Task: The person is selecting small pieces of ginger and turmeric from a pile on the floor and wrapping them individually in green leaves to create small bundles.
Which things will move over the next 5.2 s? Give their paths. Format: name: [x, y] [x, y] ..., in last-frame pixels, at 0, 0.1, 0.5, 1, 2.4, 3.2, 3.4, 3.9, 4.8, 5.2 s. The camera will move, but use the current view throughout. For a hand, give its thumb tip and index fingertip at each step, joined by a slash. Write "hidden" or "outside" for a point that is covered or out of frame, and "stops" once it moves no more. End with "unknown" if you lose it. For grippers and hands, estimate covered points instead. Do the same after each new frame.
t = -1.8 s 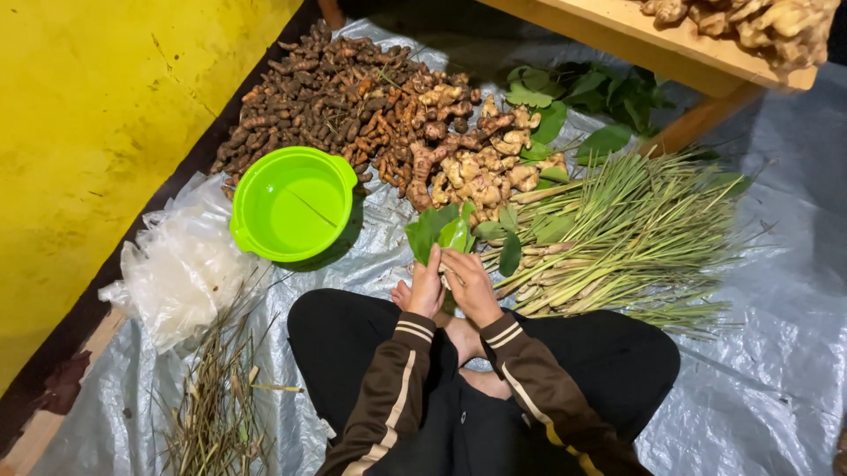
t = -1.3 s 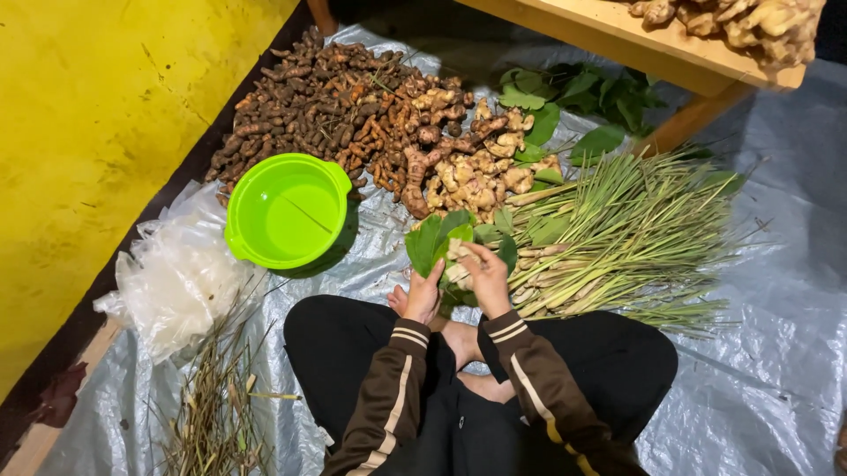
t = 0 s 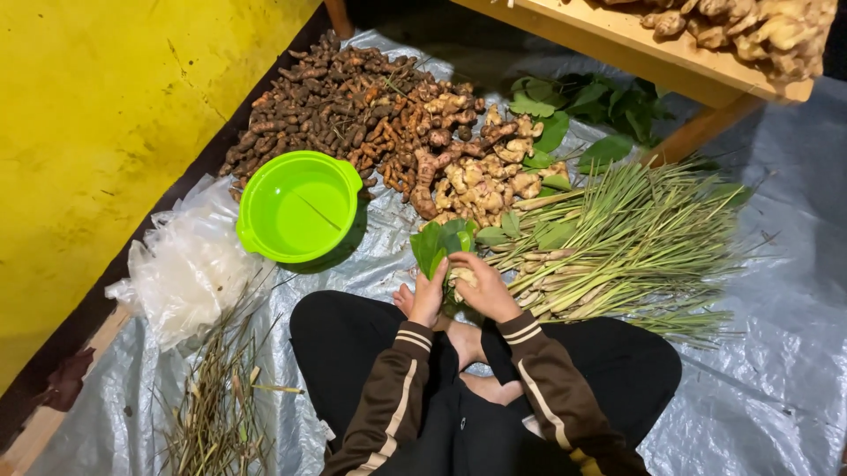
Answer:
bunch of green leaves: [439, 245] [438, 247] [449, 246] [453, 248] [473, 273] [448, 251] [452, 251] [448, 254] [444, 247] [468, 247]
cream wiping cloth: [461, 276] [466, 274] [464, 268] [473, 269] [523, 311] [560, 239] [556, 242] [545, 252] [509, 281] [500, 275]
broad light green leaf: [555, 234] [555, 234] [555, 234] [555, 234] [555, 234] [541, 228] [537, 227] [529, 223] [487, 265] [475, 244]
left hand: [448, 254]/[435, 260] [449, 257]/[435, 263] [452, 273]/[455, 271] [459, 270]/[459, 263] [482, 294]/[468, 278] [450, 265]/[443, 255] [453, 266]/[447, 256] [452, 266]/[448, 257] [453, 259]/[443, 250] [470, 261]/[469, 251]
right hand: [460, 283]/[447, 255] [462, 272]/[460, 250] [462, 267]/[457, 253] [468, 272]/[472, 253] [542, 290]/[553, 276] [558, 232]/[565, 205] [544, 239]/[558, 222] [541, 242]/[533, 226] [505, 266]/[496, 261] [492, 265]/[489, 253]

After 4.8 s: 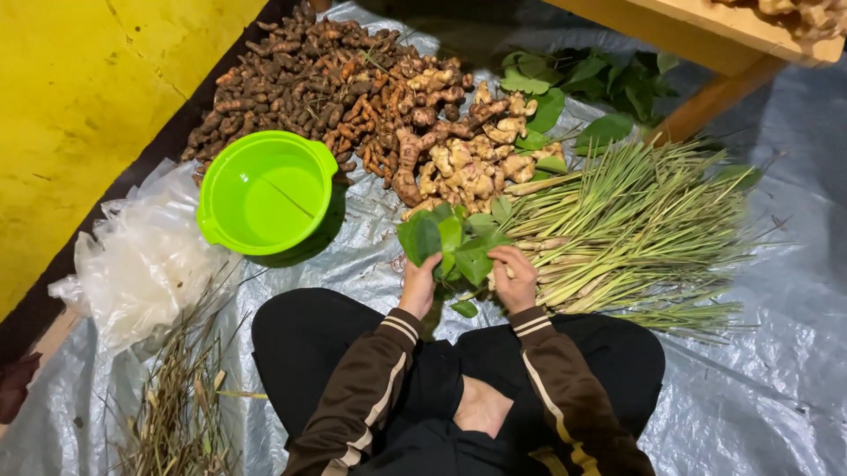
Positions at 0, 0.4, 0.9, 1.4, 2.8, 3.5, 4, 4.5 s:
bunch of green leaves: [431, 237] [457, 237] [431, 233] [431, 228] [432, 229] [437, 225] stops
cream wiping cloth: [500, 274] [491, 267] hidden hidden hidden [487, 233] [454, 235] [449, 239]
broad light green leaf: [476, 257] [464, 234] hidden hidden hidden hidden hidden hidden
small light green leaf: [502, 210] [502, 210] [498, 202] [492, 196] [451, 237] hidden hidden hidden
small dark green leaf: [482, 225] [482, 225] [482, 225] [482, 225] [481, 221] [456, 236] hidden hidden
left hand: [441, 250]/[430, 241] [459, 252]/[458, 241] [443, 253]/[436, 244] [443, 246]/[435, 238] [447, 245]/[441, 240] [448, 252]/[442, 239] [442, 251]/[448, 243] [438, 247]/[448, 243]
right hand: [496, 257]/[487, 253] [482, 257]/[479, 244] [490, 208]/[509, 179] [497, 212]/[510, 214] [500, 222]/[492, 211] [500, 222]/[503, 210] [457, 241]/[456, 227] [453, 245]/[453, 233]

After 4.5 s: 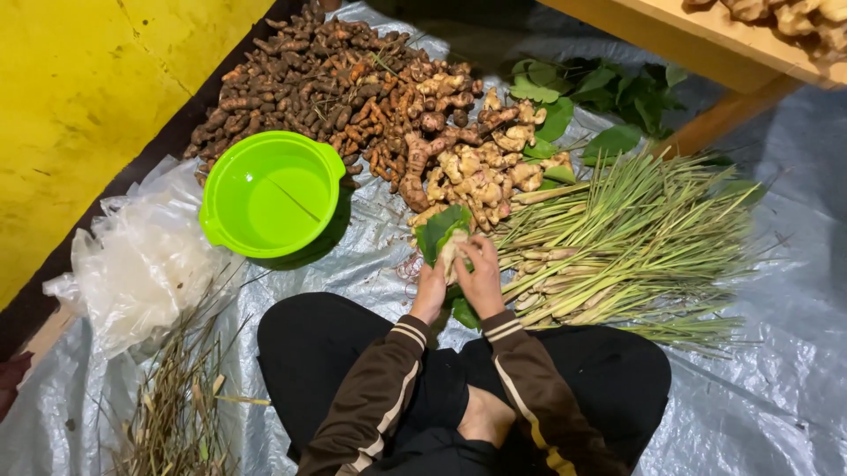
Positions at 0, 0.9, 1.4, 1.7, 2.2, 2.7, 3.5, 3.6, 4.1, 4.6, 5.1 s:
bunch of green leaves: [442, 231] [441, 230] [449, 239] [449, 238] [479, 242] [627, 160] outside outside outside outside outside
cream wiping cloth: [454, 251] [453, 246] [489, 241] [519, 268] stops
left hand: [441, 258]/[450, 254] [446, 254]/[454, 248] [442, 252]/[452, 246] [449, 254]/[453, 246] [473, 263]/[477, 253] [481, 250]/[486, 240] [723, 32]/[740, 4] [701, 38]/[716, 12] [624, 107]/[635, 87] [509, 212]/[517, 198] [462, 269]/[468, 263]
right hand: [456, 257]/[457, 245] [451, 258]/[446, 236] [488, 249]/[484, 234] [476, 256]/[482, 239] [484, 271]/[481, 257] [630, 188]/[645, 164] outside outside outside [513, 233]/[510, 232] [511, 255]/[507, 246]

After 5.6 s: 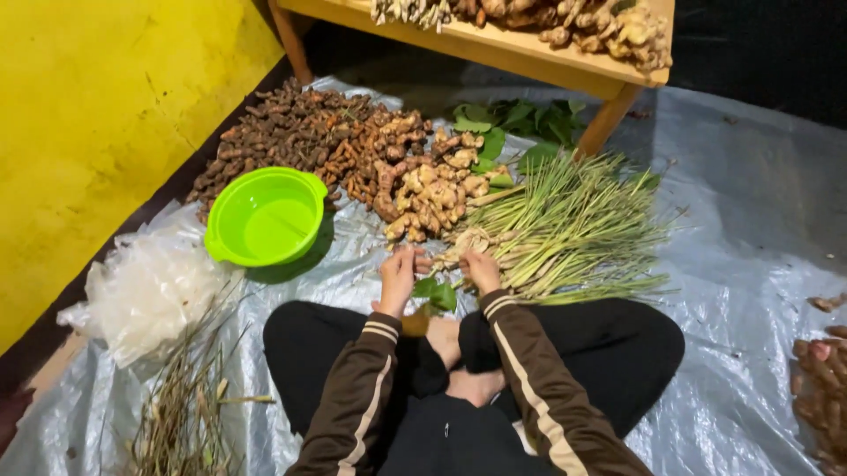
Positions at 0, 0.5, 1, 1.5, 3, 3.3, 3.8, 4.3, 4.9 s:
cream wiping cloth: [467, 245] [467, 234] [449, 238] [478, 235] [467, 235] [462, 218] [440, 222] [437, 227] [442, 236]
lemongrass stalk: hidden hidden hidden hidden [505, 228] [511, 184] [474, 166] [395, 159] [368, 174]
left hand: [409, 247]/[423, 252] [436, 256]/[439, 251] [430, 247]/[428, 243] [439, 243]/[442, 244] [436, 268]/[440, 264] [437, 260]/[440, 257] [432, 262]/[433, 263] [436, 233]/[440, 229] [430, 239]/[434, 235]
right hand: [466, 251]/[462, 256] [451, 265]/[462, 256] [463, 254]/[455, 250] [492, 254]/[488, 254] [481, 236]/[479, 237] [474, 225]/[471, 228] [439, 243]/[442, 248] [436, 257]/[439, 257] [451, 249]/[446, 250]

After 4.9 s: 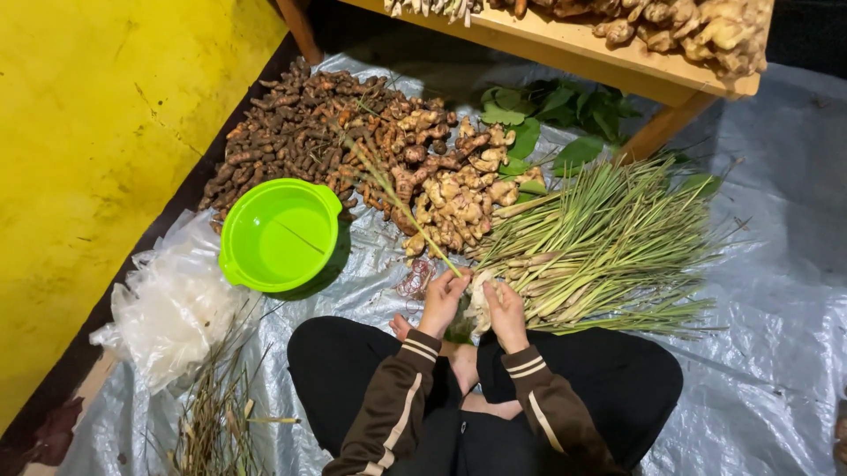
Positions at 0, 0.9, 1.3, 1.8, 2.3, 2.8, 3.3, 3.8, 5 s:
cream wiping cloth: [480, 299] [478, 298] [554, 280] [552, 284] [496, 295] [506, 276] [510, 275] [465, 293] [487, 305]
lemongrass stalk: [397, 202] [416, 206] [425, 156] [428, 185] stops
lemongrass stalk: hidden hidden hidden hidden [550, 244] [532, 252] [533, 259] [528, 238] [432, 166]
left hand: [465, 278]/[469, 272] [453, 273]/[455, 269] [419, 229]/[415, 214] [471, 284]/[462, 278] [478, 274]/[483, 280] [469, 292]/[476, 303] [463, 299]/[471, 295] [431, 277]/[459, 275] [414, 218]/[414, 215]
right hand: [488, 286]/[482, 286] [482, 287]/[481, 289] [574, 266]/[572, 264] [580, 266]/[571, 264] [504, 277]/[504, 275] [511, 253]/[510, 253] [518, 250]/[518, 250] [465, 280]/[470, 274] [486, 288]/[502, 291]

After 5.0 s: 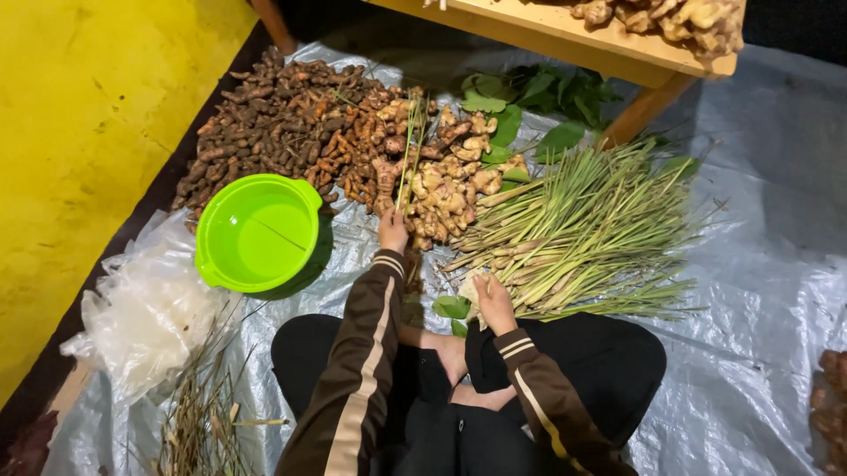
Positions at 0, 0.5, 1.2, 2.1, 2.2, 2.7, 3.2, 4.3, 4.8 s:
cream wiping cloth: [472, 290] [517, 258] [487, 262] [472, 262] [486, 249] [455, 271] [431, 287] [436, 294] [488, 283]
pair of lemongrass stalks: hidden hidden [526, 188] [503, 193] [512, 195] [498, 198] [436, 179] [416, 162] [415, 140]
left hand: [397, 206]/[397, 203] [408, 215]/[408, 197] [467, 302]/[465, 289] [447, 287]/[456, 294] [451, 289]/[458, 298] [403, 265]/[433, 264] [405, 260]/[430, 258] [420, 254]/[435, 253] [400, 220]/[395, 198]
right hand: [470, 273]/[487, 276] [522, 248]/[526, 251] [498, 249]/[494, 252] [479, 239]/[481, 243] [495, 226]/[497, 230] [463, 246]/[467, 246] [420, 287]/[424, 288] [436, 282]/[436, 285] [492, 263]/[493, 263]

